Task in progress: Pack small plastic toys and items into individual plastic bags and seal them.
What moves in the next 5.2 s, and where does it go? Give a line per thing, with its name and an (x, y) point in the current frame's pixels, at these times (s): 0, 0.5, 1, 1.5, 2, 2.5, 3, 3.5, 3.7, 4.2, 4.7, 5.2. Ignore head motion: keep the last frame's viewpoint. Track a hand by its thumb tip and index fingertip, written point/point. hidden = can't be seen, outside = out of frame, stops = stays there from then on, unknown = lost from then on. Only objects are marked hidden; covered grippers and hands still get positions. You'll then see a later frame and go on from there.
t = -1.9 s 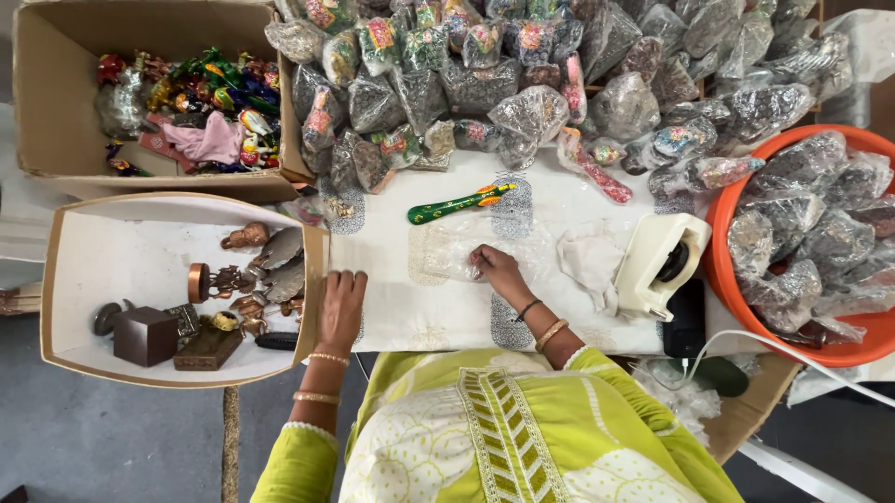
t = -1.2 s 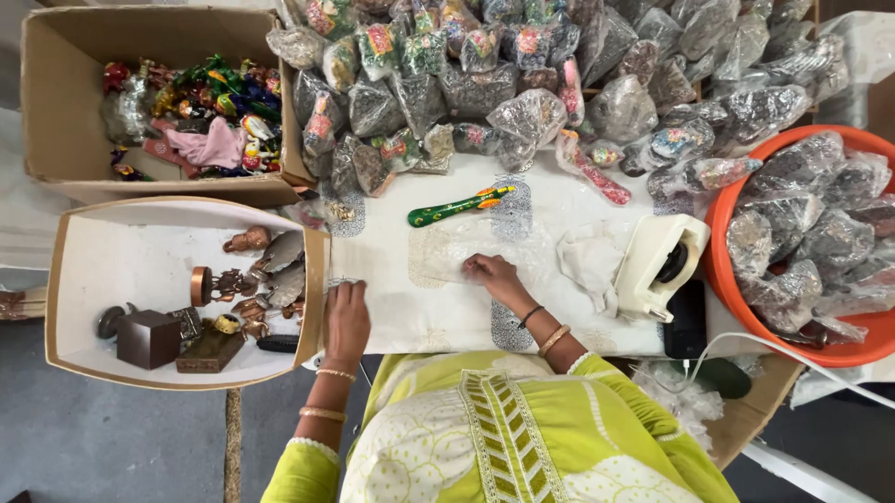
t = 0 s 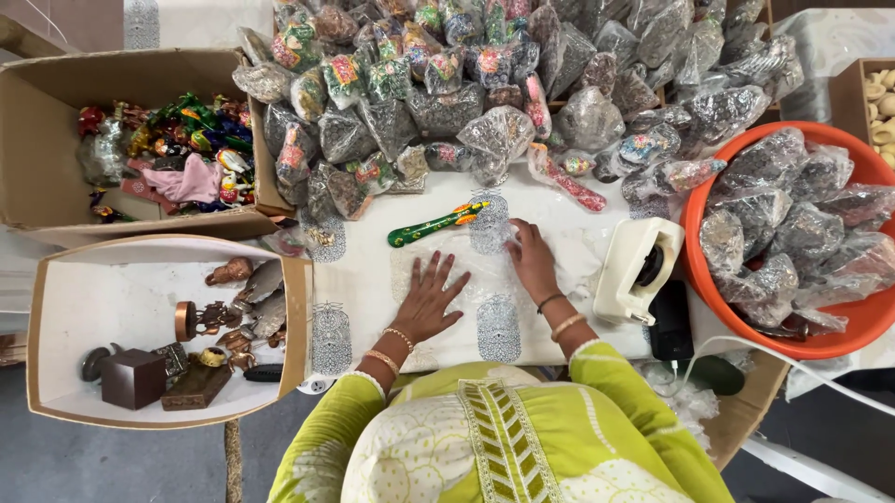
green peacock figurine: (439, 224) (441, 226) (516, 206) (479, 262) (457, 274) (456, 278) (455, 285) (457, 286) (458, 286) (457, 286) (470, 292) (466, 287)
clear plastic wrapping bag: (459, 272) (451, 273) (452, 275) (459, 285) (459, 285) (459, 285) (459, 285) (459, 285) (461, 281) (459, 291) (471, 298) (470, 299)
left hand: (462, 314)/(464, 269) (462, 317)/(467, 276) (462, 314)/(467, 274) (435, 264)/(454, 253) (429, 262)/(432, 255) (428, 274)/(416, 249) (435, 285)/(415, 262) (441, 289)/(418, 267) (441, 292)/(419, 269) (443, 291)/(415, 253) (441, 297)/(443, 267) (441, 302)/(451, 294)
right hand: (508, 245)/(511, 221) (464, 227)/(468, 202) (529, 199)/(535, 197) (457, 280)/(465, 264) (488, 277)/(490, 253) (500, 283)/(493, 270) (502, 287)/(493, 275) (486, 266)/(484, 252) (466, 251)/(467, 220) (471, 282)/(461, 271) (473, 324)/(458, 301) (511, 291)/(493, 262)

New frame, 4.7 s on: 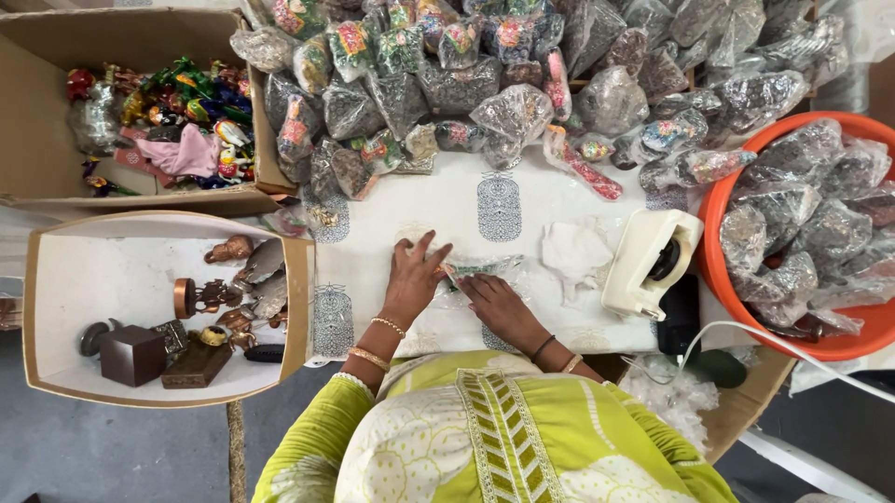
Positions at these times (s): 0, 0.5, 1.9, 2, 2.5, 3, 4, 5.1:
green peacock figurine: (471, 272) (467, 267) (469, 268) (469, 267) (472, 269) (470, 268) (448, 271) (455, 269)
clear plastic wrapping bag: (473, 279) (471, 280) (473, 281) (473, 281) (477, 279) (475, 278) (441, 278) (445, 276)
left hand: (442, 277)/(444, 246) (441, 282)/(452, 275) (445, 291)/(454, 282) (444, 292)/(455, 282) (448, 286)/(474, 279) (456, 287)/(471, 277) (407, 255)/(402, 228) (412, 241)/(412, 239)
right hand: (473, 306)/(459, 282) (513, 273)/(496, 242) (500, 280)/(500, 258) (499, 276)/(501, 258) (514, 274)/(516, 266) (500, 291)/(493, 281) (431, 287)/(435, 253) (452, 283)/(438, 269)

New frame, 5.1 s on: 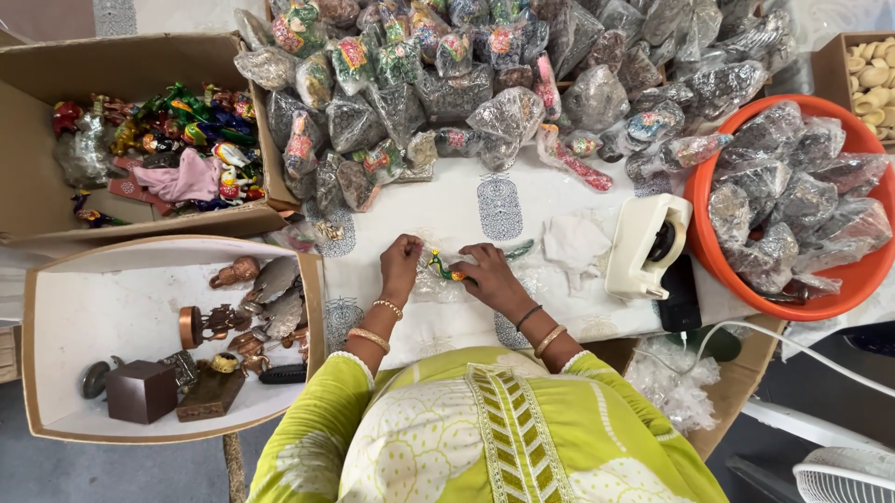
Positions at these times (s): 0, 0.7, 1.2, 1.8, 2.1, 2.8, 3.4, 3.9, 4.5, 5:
clear plastic wrapping bag: (459, 274) (458, 272) (462, 269) (472, 264) (475, 261) (476, 266) (476, 266) (472, 269) stops
left hand: (420, 245)/(419, 243) (420, 260)/(426, 254) (424, 277)/(432, 272) (436, 272)/(445, 258) (440, 282)/(455, 262) (449, 279)/(454, 271) (449, 279)/(456, 268) (454, 303)/(458, 287) (454, 291)/(459, 284) (435, 261)/(424, 254)
right hand: (465, 281)/(452, 268) (466, 282)/(457, 256) (466, 276)/(446, 262) (469, 283)/(454, 267) (469, 285)/(458, 269) (481, 279)/(477, 259) (475, 279)/(476, 269) (472, 278)/(468, 260) (471, 278)/(464, 259) (472, 276)/(454, 257)

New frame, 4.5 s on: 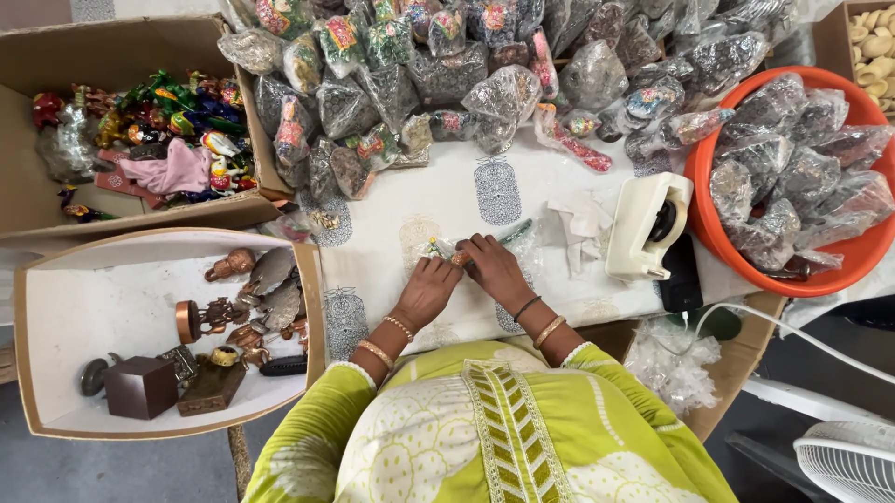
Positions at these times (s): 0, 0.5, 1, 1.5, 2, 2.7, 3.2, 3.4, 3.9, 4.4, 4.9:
left hand: (451, 282)/(455, 275) (430, 252)/(420, 245) (423, 266)/(430, 256) (420, 253)/(422, 245) (424, 255)/(418, 252) (440, 271)/(437, 251) (436, 291)/(437, 267) (409, 274)/(413, 254) (426, 255)/(430, 246) (431, 252)/(433, 247) (436, 253)/(435, 226)
right hand: (468, 269)/(460, 249) (469, 266)/(449, 247) (467, 266)/(448, 247) (467, 266)/(448, 247) (467, 268)/(447, 249) (466, 268)/(446, 253) (465, 262)/(434, 248) (465, 262)/(435, 250) (465, 264)/(445, 246) (461, 261)/(448, 251) (449, 271)/(451, 257)

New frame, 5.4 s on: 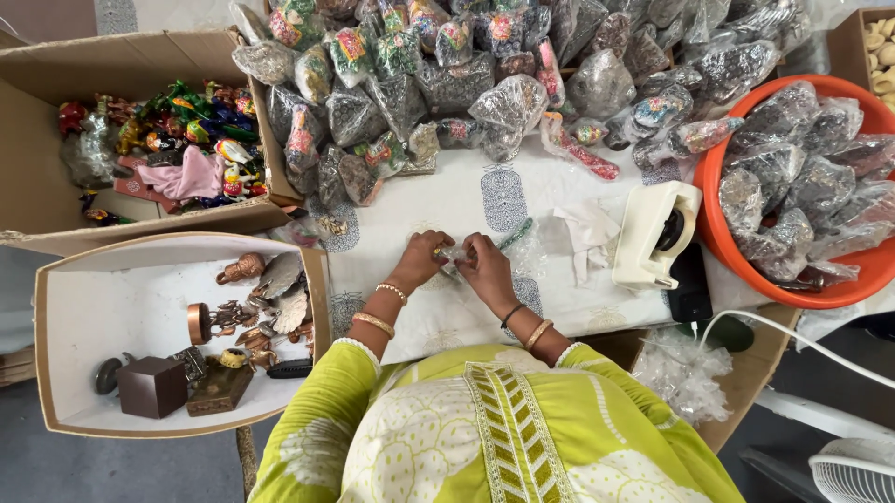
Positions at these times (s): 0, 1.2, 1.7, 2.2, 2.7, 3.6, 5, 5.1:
left hand: (446, 262)/(451, 244) (443, 264)/(448, 257) (440, 258)/(445, 245) (443, 292)/(456, 267) (456, 275)/(460, 268) (463, 273)/(468, 255) (423, 285)/(429, 274) (420, 286)/(430, 271)
right hand: (457, 261)/(466, 252) (459, 266)/(465, 263) (459, 270)/(458, 257) (461, 269)/(458, 257) (473, 267)/(466, 246) (478, 289)/(477, 263) (479, 228)/(484, 225) (485, 214)/(488, 210)

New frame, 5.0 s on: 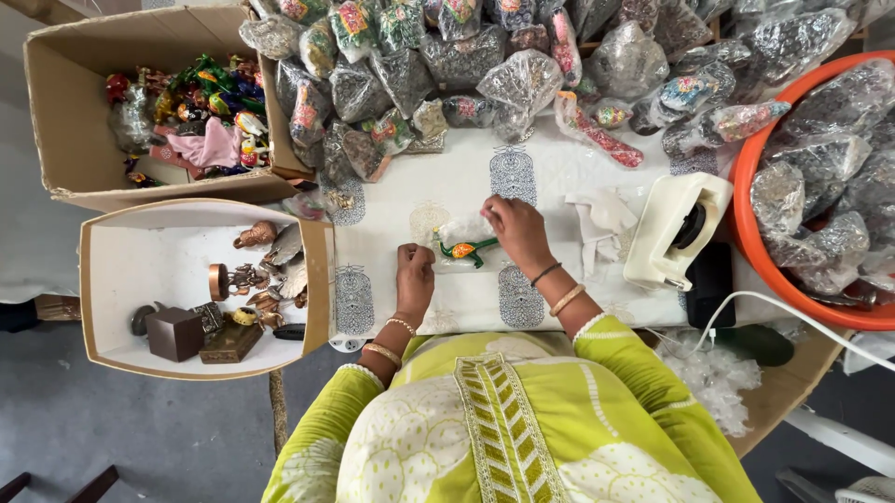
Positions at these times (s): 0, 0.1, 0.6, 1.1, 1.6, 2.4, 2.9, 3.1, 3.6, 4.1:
green peacock figurine: (475, 247) (475, 247) (473, 243) (475, 236) (495, 232) (504, 230) (567, 191) (517, 209) (467, 244) (467, 246)
left hand: (426, 269)/(431, 259) (423, 270)/(432, 256) (422, 266)/(426, 233) (424, 269)/(424, 227) stops
right hand: (481, 216)/(487, 213) (485, 202)/(489, 197) (481, 254)/(478, 235) (494, 234)/(488, 226) (519, 234)/(507, 224) (528, 233)/(520, 224) (568, 212)/(562, 196) (523, 223)/(517, 211) (489, 247)/(478, 238) (488, 241)/(476, 234)

